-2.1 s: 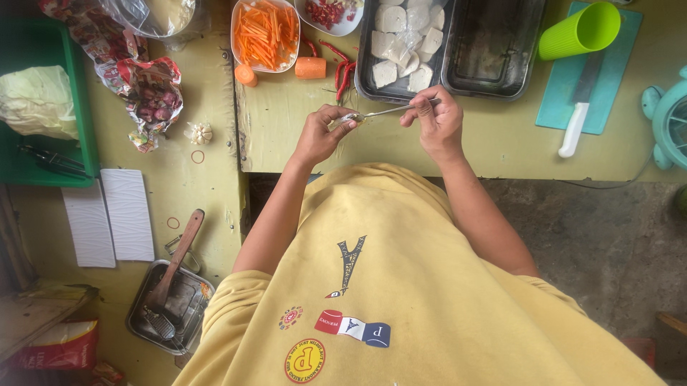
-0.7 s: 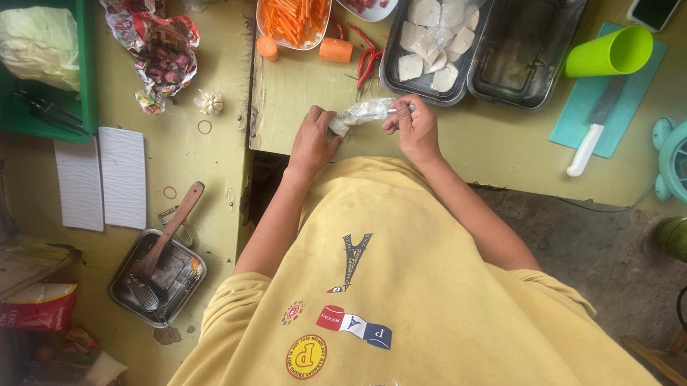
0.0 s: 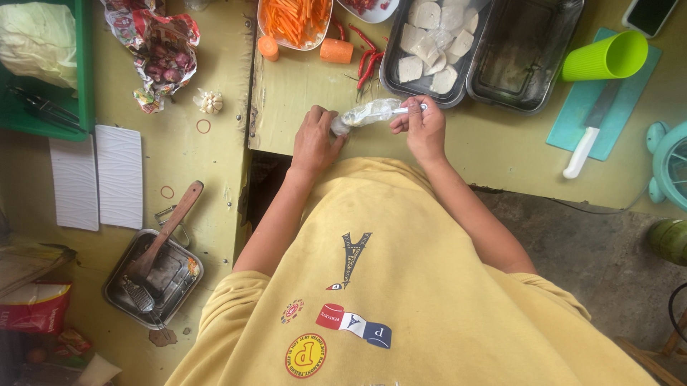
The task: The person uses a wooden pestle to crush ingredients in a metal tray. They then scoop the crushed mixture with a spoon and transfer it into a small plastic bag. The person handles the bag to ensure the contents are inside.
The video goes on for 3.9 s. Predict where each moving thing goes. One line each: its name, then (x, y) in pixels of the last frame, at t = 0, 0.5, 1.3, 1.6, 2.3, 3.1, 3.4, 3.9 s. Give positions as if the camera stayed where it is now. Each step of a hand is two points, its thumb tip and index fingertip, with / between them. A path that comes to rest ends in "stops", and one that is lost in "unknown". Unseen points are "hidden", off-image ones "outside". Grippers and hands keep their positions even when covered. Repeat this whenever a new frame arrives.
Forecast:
long metal spoon: (386, 112) (396, 110) (410, 109) (416, 109) (425, 110) (414, 111) (376, 114) (228, 191)
small clear plastic bag: (364, 114) (370, 112) (369, 111) (367, 110) (352, 107) (325, 55) (323, 62) (323, 62)
left hand: (344, 137)/(335, 114) (345, 130)/(347, 115) (354, 120)/(356, 113) (348, 120)/(354, 110) (330, 114)/(334, 103) (328, 78)/(313, 63) (289, 113)/(285, 105) (164, 252)/(172, 240)
right hand: (412, 98)/(404, 107) (424, 97)/(415, 104) (449, 97)/(436, 105) (458, 97)/(445, 105) (467, 98)/(454, 105) (457, 100)/(444, 108) (418, 94)/(408, 104) (239, 163)/(243, 171)

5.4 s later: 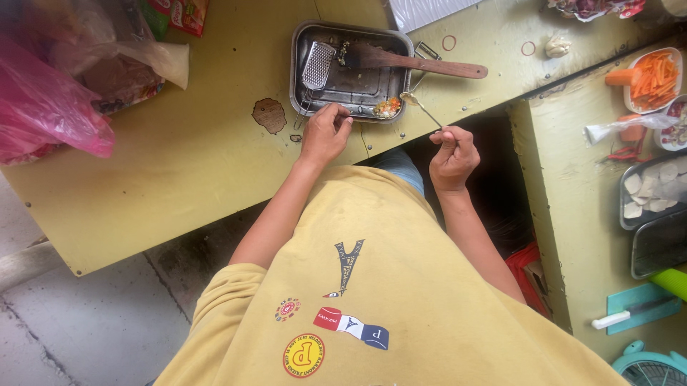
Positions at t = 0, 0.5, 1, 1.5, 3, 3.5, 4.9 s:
long metal spoon: (427, 114) (443, 113) (444, 107) (539, 116) (393, 83) (233, 94) (222, 100)
left hand: (349, 120)/(346, 118) (368, 122)/(357, 132) (396, 94)/(390, 114) (498, 97)/(481, 114) (406, 106)/(407, 102) (235, 118)/(241, 119) (301, 97)/(299, 99)
right hand: (444, 128)/(444, 130) (487, 124)/(472, 124) (482, 106)/(470, 108) (572, 139)/(556, 135) (417, 116)/(407, 117) (308, 151)/(307, 153) (429, 104)/(440, 93)

